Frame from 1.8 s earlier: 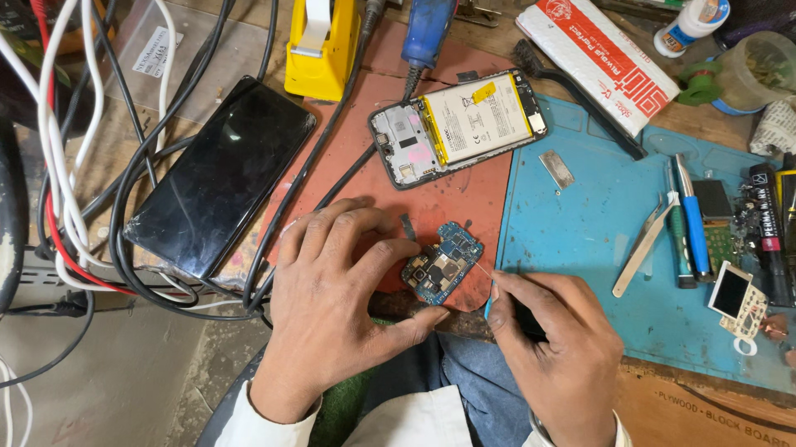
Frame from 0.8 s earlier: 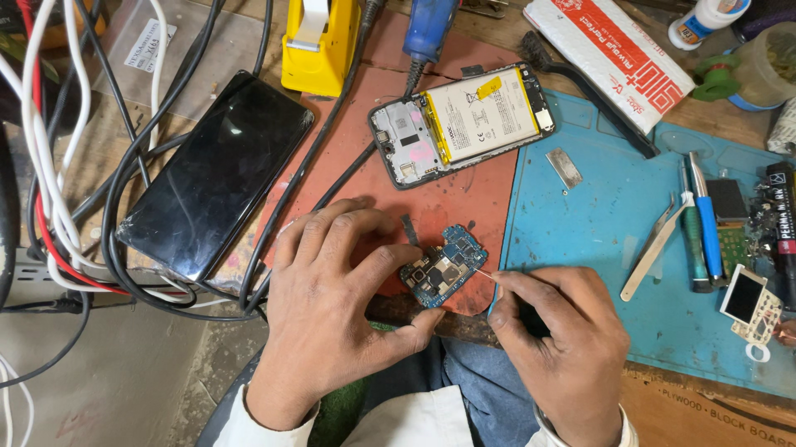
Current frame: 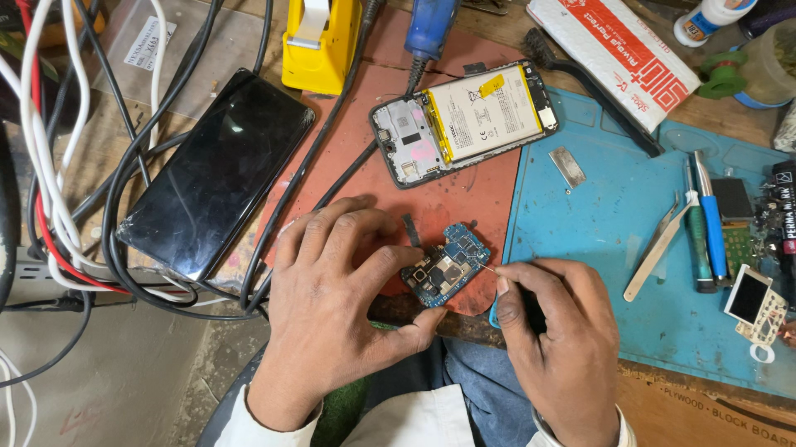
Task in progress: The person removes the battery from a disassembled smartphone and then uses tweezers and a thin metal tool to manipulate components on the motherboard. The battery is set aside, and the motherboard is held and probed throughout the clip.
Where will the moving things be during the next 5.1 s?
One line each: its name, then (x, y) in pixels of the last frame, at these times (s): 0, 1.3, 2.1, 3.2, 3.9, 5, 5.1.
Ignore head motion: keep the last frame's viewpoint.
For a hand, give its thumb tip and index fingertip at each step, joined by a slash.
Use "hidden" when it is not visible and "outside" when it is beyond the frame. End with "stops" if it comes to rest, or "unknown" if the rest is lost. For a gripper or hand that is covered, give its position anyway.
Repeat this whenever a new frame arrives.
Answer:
thin metal blade tool: (488, 267) (459, 307) hidden (509, 278) (494, 270) (488, 281) (487, 281)
left hand: (434, 314)/(417, 259) (461, 329)/(457, 296) (408, 334)/(379, 341) (435, 318)/(426, 247) (440, 322)/(423, 269) (440, 325)/(415, 289) (440, 323)/(415, 290)
right hand: (502, 286)/(508, 267) (475, 312)/(483, 294) (506, 289)/(519, 274) (524, 289)/(533, 274) (509, 296)/(520, 271) (493, 310)/(505, 284) (495, 310)/(505, 284)

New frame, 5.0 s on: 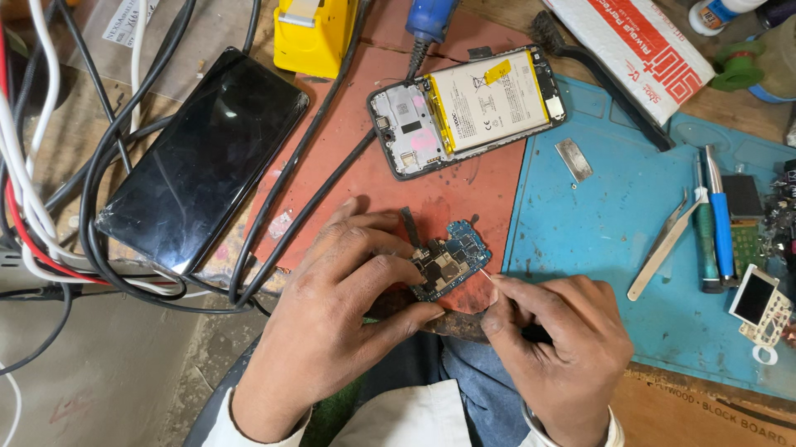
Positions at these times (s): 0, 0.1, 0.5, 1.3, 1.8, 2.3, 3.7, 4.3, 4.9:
thin metal blade tool: (488, 276) (486, 275) (482, 279) (477, 278) (494, 282) (473, 297) stops
left hand: (437, 320)/(412, 283) (437, 319)/(412, 285) (436, 320)/(411, 286) (436, 319)/(402, 291) (416, 304)/(410, 266) (414, 300)/(404, 271) (405, 302)/(394, 292) (405, 303)/(392, 297) (405, 306)/(390, 297)
right hand: (492, 305)/(505, 279) (494, 305)/(505, 279) (488, 309)/(499, 283) (486, 310)/(497, 284) (507, 299)/(519, 275) (490, 311)/(494, 293) (486, 316)/(490, 296) (486, 319)/(489, 298) (487, 308)/(493, 293)

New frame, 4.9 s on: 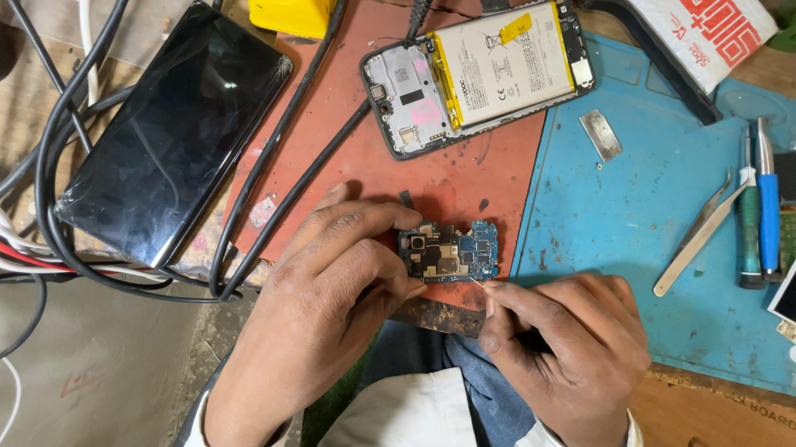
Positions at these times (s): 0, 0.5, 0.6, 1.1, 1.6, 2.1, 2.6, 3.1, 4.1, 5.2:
thin metal blade tool: (478, 283) (495, 278) (499, 275) (524, 298) (524, 300) (525, 304) (528, 313) (525, 310) (522, 310) (524, 317)
left hand: (406, 294)/(389, 285) (406, 292)/(395, 283) (406, 291)/(395, 283) (421, 288)/(397, 275) (437, 293)/(406, 276) stops
right hand: (494, 295)/(501, 280) (506, 290)/(522, 273) (514, 283)/(529, 271) (536, 301)/(543, 293) (534, 302)/(546, 294) (539, 304)/(551, 289) (540, 309)/(554, 294) (535, 305)/(552, 294) (531, 308)/(551, 295) (534, 324)/(552, 307)

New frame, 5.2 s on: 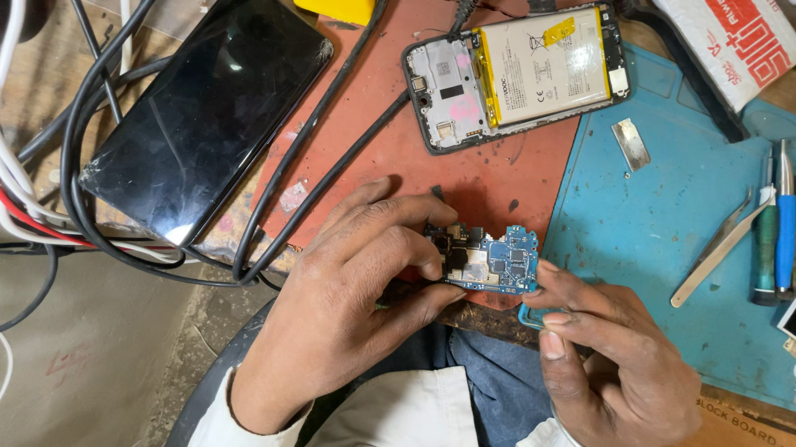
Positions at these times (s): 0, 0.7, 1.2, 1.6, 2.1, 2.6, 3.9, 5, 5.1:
blue phone motherboard: (483, 258) (482, 258) (482, 257) (481, 249) (471, 235) stops
thin metal blade tool: (536, 322) (536, 319) (536, 318) (547, 300) hidden hidden (499, 263) (488, 268) (489, 267)
left hand: (458, 297)/(422, 277) (459, 296)/(422, 275) (457, 296)/(424, 275) (462, 297)/(420, 269) (474, 291)/(425, 250) (442, 295)/(404, 233) (451, 288)/(424, 222) stops
right hand: (546, 329)/(566, 313) (547, 319)/(568, 304) (547, 324)/(567, 304) (560, 305)/(577, 290) (561, 303)/(598, 314) (562, 292)/(607, 275) (515, 283)/(531, 263) (502, 287)/(521, 267) (505, 283)/(524, 266)

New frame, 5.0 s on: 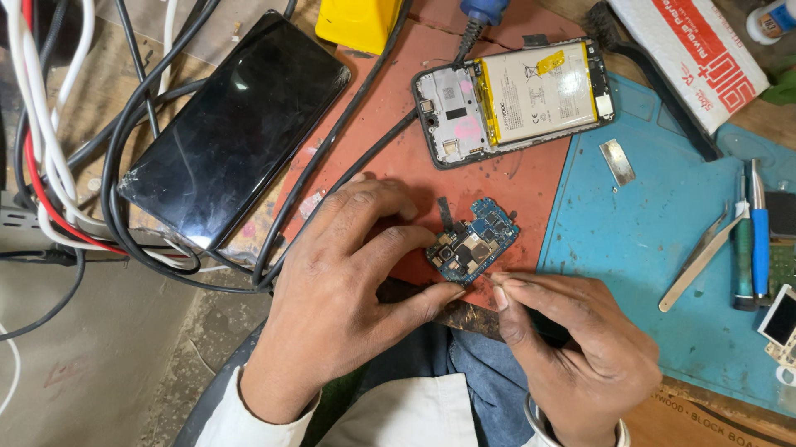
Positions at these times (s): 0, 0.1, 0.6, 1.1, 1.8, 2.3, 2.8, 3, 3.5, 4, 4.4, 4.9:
thin metal blade tool: (486, 276) (488, 275) (486, 275) (486, 279) (486, 279) (482, 282) (487, 276) (487, 274) (490, 274) (486, 275) (485, 283) (468, 299)
left hand: (453, 294)/(428, 232) (453, 294)/(428, 232) (451, 296)/(429, 233) (451, 296)/(426, 233) (452, 297)/(427, 232) (451, 294)/(426, 232) (451, 296)/(426, 233) (449, 295)/(424, 233) (449, 295)/(427, 236) (450, 293)/(428, 232) (448, 293)/(427, 232) (455, 321)/(450, 282)
right hand: (500, 294)/(518, 275) (503, 290)/(521, 274) (501, 293)/(519, 274) (499, 295)/(518, 276) (500, 297)/(519, 275) (497, 303)/(516, 284) (498, 298)/(519, 277) (500, 296)/(519, 277) (504, 294)/(521, 275) (503, 290)/(524, 268) (496, 294)/(515, 273) (481, 308)/(505, 288)

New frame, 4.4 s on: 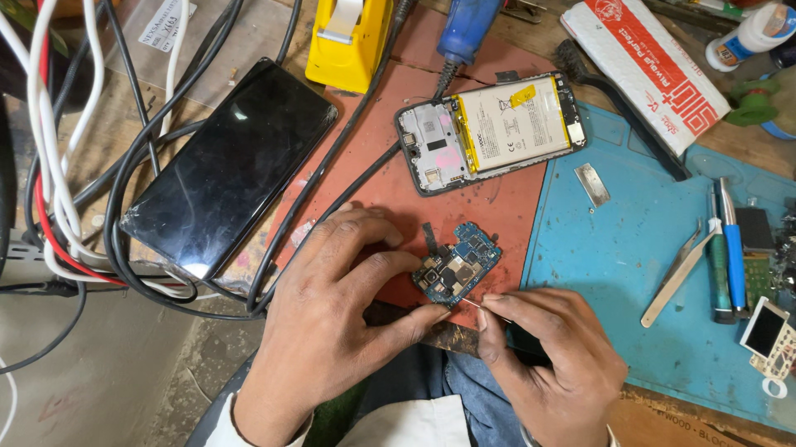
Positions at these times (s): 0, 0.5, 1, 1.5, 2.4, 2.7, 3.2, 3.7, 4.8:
thin metal blade tool: (475, 304) (458, 321) (454, 325) (470, 295) stops
left hand: (438, 316)/(416, 257) (445, 343)/(439, 305) (431, 343)/(437, 318) (432, 323)/(420, 292) (444, 312)/(431, 240) (445, 314)/(431, 236) (445, 313)/(431, 239) (444, 313)/(430, 242) (446, 313)/(426, 245)
right hand: (486, 315)/(503, 294) (472, 330)/(493, 309) (462, 330)/(477, 308) (482, 319)/(489, 293) (488, 321)/(493, 294) (486, 321)/(490, 295) stops

